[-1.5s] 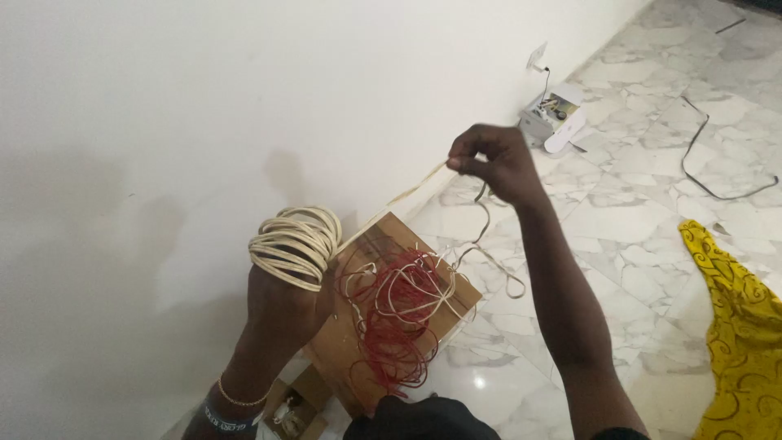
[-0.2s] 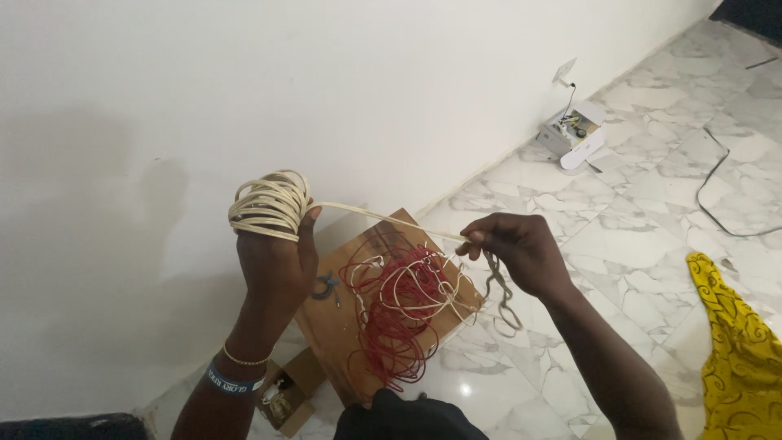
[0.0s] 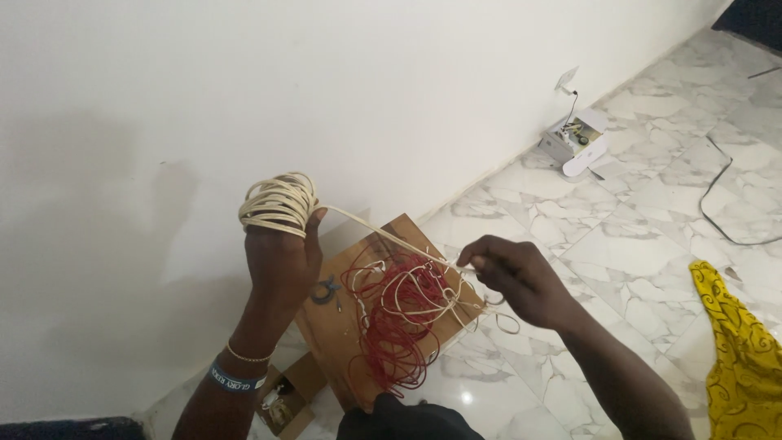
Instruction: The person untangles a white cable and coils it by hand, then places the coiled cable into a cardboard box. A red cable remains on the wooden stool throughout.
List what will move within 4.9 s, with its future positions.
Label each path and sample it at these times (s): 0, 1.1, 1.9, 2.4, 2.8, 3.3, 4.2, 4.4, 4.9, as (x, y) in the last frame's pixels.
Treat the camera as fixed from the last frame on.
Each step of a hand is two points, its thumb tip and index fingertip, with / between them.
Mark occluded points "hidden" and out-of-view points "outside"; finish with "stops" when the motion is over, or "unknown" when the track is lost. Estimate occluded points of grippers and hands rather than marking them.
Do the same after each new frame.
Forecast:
white cable: (280, 203) (383, 288) (341, 231) (348, 228) (368, 241) (329, 216) (345, 244) (348, 241) (354, 241)
left hand: (322, 211)/(312, 202) (390, 322)/(397, 312) (355, 247)/(361, 202) (382, 266)/(358, 191) (402, 274)/(392, 218) (372, 230)/(346, 191) (376, 269)/(370, 259) (380, 262)/(372, 252) (379, 267)/(379, 251)
right hand: (473, 261)/(462, 267) (440, 185)/(447, 190) (404, 263)/(399, 276) (389, 282)/(382, 273) (399, 283)/(392, 265) (385, 286)/(417, 272) (457, 248)/(456, 241) (458, 258)/(454, 251) (449, 229)/(447, 220)

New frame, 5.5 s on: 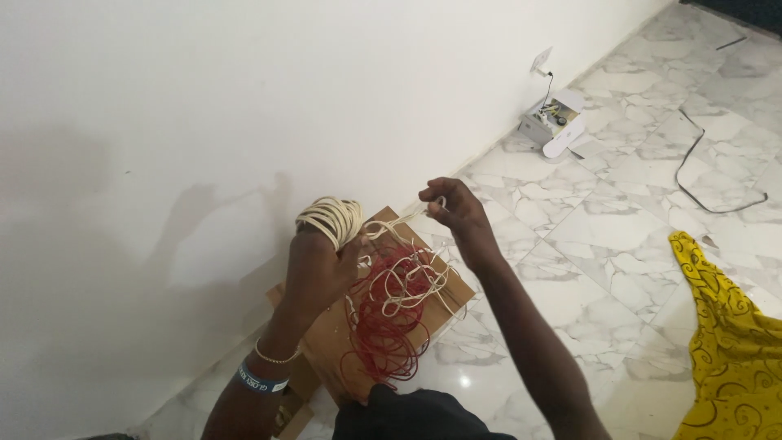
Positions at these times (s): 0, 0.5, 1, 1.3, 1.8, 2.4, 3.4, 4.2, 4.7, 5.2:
white cable: (331, 220) (280, 207) (333, 228) (342, 236) (318, 219) (344, 238) (315, 238) (353, 263) (258, 214) (116, 183)
left hand: (362, 236)/(358, 224) (315, 213)/(313, 207) (352, 258)/(353, 244) (360, 256)/(367, 246) (350, 221)/(350, 218) (369, 254)/(373, 236) (349, 233)/(346, 226) (382, 272)/(388, 260) (293, 202)/(295, 197) (154, 161)/(145, 160)
right hand: (433, 211)/(432, 191) (412, 288)/(410, 289) (455, 214)/(455, 210) (450, 192)/(449, 196) (390, 293)/(404, 305) (471, 202)/(469, 198) (428, 317)/(419, 308) (416, 243)/(408, 243) (425, 314)/(424, 317) (598, 256)/(594, 258)

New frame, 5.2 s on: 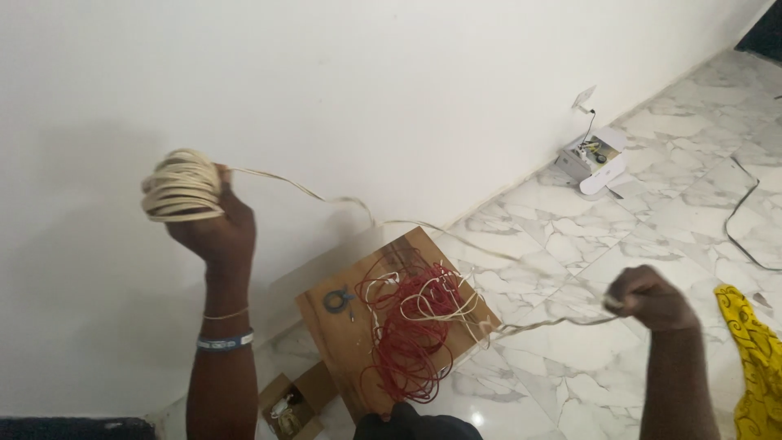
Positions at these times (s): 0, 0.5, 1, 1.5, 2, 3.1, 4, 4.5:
white cable: (184, 186) (328, 192) (421, 103) (353, 91) (355, 180) (403, 277) (408, 333) (372, 318)
left hand: (220, 169)/(212, 167) (354, 209)/(356, 198) (447, 156)/(441, 148) (394, 131)/(388, 129) (391, 188)/(387, 174) (423, 298)/(414, 291) (407, 348)/(416, 340) (348, 316)/(349, 343)
right hand: (631, 301)/(626, 302) (535, 242)/(541, 230) (431, 239)/(480, 211) (534, 220)/(547, 214) (533, 359)/(525, 342) (491, 222)/(503, 225) (450, 267)/(450, 263) (465, 315)/(458, 303)

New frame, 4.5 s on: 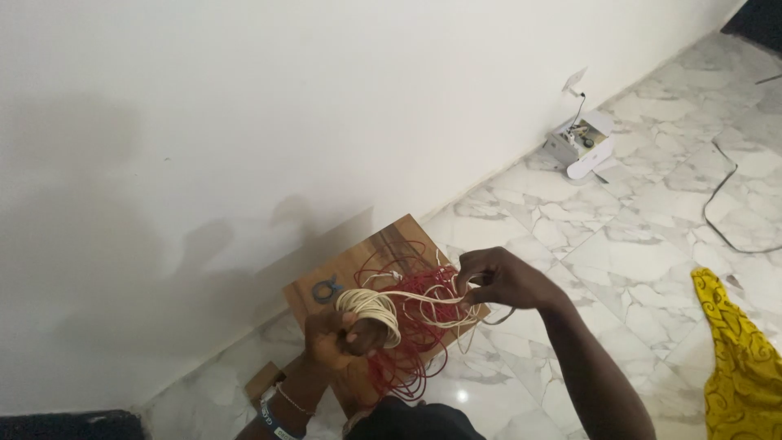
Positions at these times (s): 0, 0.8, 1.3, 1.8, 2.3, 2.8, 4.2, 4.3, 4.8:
white cable: (369, 312) (383, 284) (383, 260) (386, 259) (411, 274) (389, 248) (273, 209) (231, 203) (187, 215)
left hand: (345, 311)/(346, 338) (364, 283)/(367, 308) (361, 267)/(378, 273) (382, 307)/(395, 250) (433, 301)/(440, 279) (415, 276)/(415, 261) (332, 225)/(324, 221) (294, 210)/(282, 204) (243, 206)/(232, 212)
right hand: (464, 308)/(457, 296) (472, 257)/(465, 259) (432, 312)/(434, 326) (432, 303)/(428, 322) (446, 292)/(431, 318) (454, 306)/(461, 299) (450, 307)/(448, 291) (462, 294)/(453, 284) (516, 120)/(489, 127)

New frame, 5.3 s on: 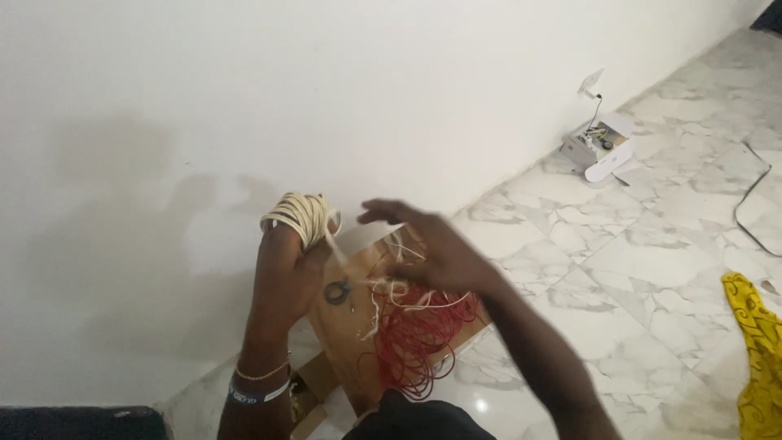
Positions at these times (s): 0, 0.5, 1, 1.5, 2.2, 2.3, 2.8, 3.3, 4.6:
white cable: (299, 218) (314, 209) (348, 218) (336, 214) (341, 222) (349, 228) (344, 223) (394, 254) (413, 336)
left hand: (331, 234)/(326, 223) (340, 231)/(344, 220) (363, 236)/(367, 226) (353, 225)/(353, 219) (372, 235)/(368, 237) (380, 242)/(377, 241) (377, 242)/(373, 223) (421, 267)/(415, 264) (402, 334)/(419, 324)
right hand: (388, 271)/(376, 211) (501, 208)/(513, 212) (417, 249)/(396, 245) (447, 268)/(451, 267) (479, 226)/(492, 228) (485, 205)/(505, 197) (501, 262)/(517, 266) (475, 215)/(455, 219) (441, 279)/(465, 286)

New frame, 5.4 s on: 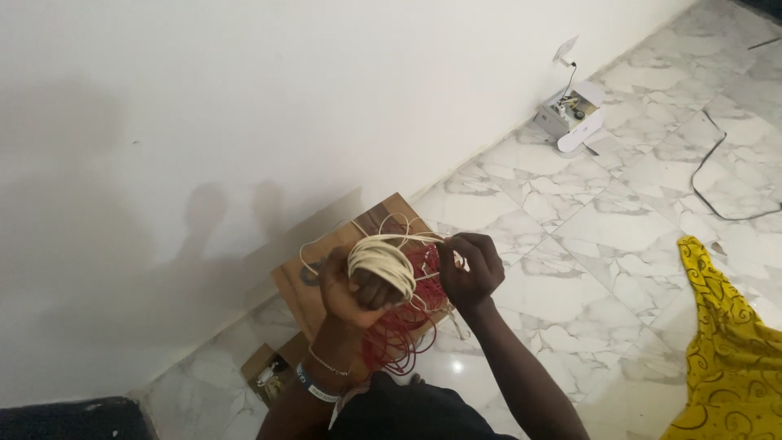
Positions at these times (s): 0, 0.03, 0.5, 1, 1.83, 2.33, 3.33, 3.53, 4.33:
white cable: (381, 264) (385, 262) (389, 241) (381, 239) (280, 244) (358, 263) (363, 245) (409, 276) (406, 295)
left hand: (343, 245)/(346, 289) (347, 239)/(348, 283) (353, 216)/(366, 254) (343, 219)/(361, 255) (230, 244)/(275, 264) (318, 246)/(356, 271) (370, 238)/(375, 235) (433, 286)/(423, 285) (393, 287)/(407, 300)
right hand: (441, 240)/(450, 240) (443, 238)/(450, 239) (433, 274)/(433, 235) (430, 296)/(429, 260) unknown

